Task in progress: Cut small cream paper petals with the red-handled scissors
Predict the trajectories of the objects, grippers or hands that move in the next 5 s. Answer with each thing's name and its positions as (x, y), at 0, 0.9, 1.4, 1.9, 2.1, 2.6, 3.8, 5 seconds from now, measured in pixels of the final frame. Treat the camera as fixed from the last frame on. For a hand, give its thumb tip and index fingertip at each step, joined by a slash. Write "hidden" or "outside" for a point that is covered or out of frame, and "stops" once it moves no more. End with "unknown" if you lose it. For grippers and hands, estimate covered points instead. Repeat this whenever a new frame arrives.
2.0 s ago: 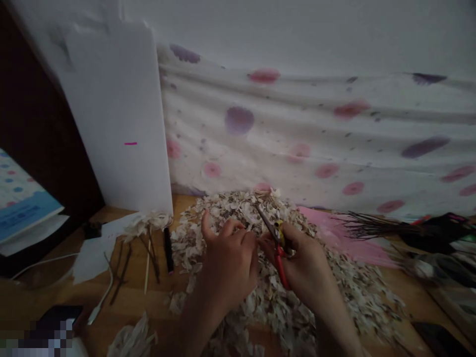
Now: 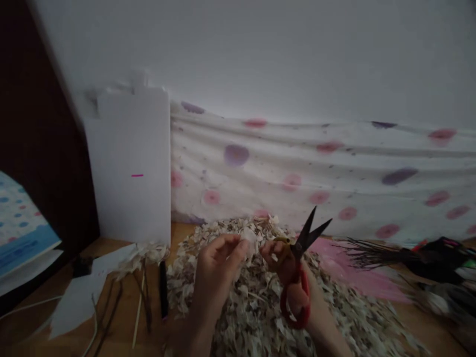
red-handled scissors: (281, 264) (262, 276) (263, 274) (262, 269) (261, 269) (261, 269) (255, 263) (286, 252)
small cream paper petal: (251, 241) (246, 243) (248, 244) (247, 243) (246, 242) (245, 241) (238, 244) (268, 272)
left hand: (247, 241)/(244, 244) (245, 235)/(243, 242) (245, 236)/(245, 242) (244, 233)/(244, 241) (243, 234)/(244, 241) (242, 233)/(241, 241) (237, 231)/(238, 244) (269, 260)/(268, 270)

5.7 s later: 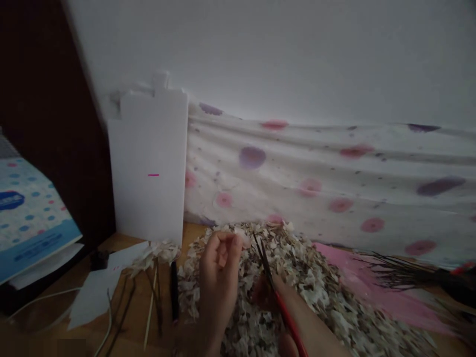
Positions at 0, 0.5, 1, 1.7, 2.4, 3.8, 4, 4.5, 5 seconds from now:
red-handled scissors: (273, 284) (275, 288) (276, 286) (277, 287) (278, 286) (278, 289) (278, 287) (279, 288) (286, 292)
small cream paper petal: (242, 239) (254, 244) (256, 243) (260, 245) (260, 246) (255, 249) (254, 249) (253, 254) (253, 256)
left hand: (241, 234)/(240, 244) (250, 241)/(250, 248) (253, 243)/(253, 250) (256, 244)/(257, 251) (255, 245)/(258, 252) (251, 239)/(249, 249) (252, 241)/(250, 251) (253, 248)/(250, 257) (254, 248)/(251, 258)
right hand: (265, 329)/(257, 293) (262, 325)/(262, 305) (289, 343)/(268, 309) (286, 337)/(264, 302) (282, 340)/(270, 306) (270, 283)/(279, 307) (272, 313)/(281, 306) (284, 326)/(282, 306) (264, 305)/(291, 312)

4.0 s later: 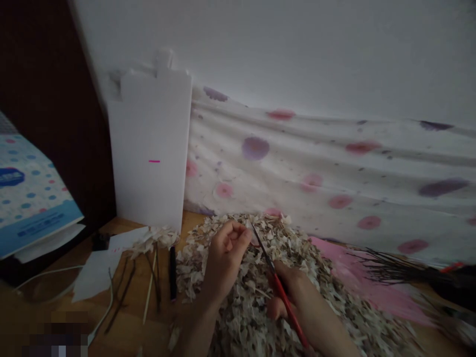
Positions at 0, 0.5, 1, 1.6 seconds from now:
red-handled scissors: (274, 274) (274, 275) (281, 278) (320, 265)
small cream paper petal: (253, 237) (252, 242) (252, 243) (261, 245)
left hand: (251, 229)/(248, 239) (252, 236)/(248, 244) (252, 236)/(249, 245) (262, 240)/(258, 246)
right hand: (266, 297)/(275, 291) (276, 309)/(276, 291) (259, 289)/(284, 297) (301, 273)/(293, 270)

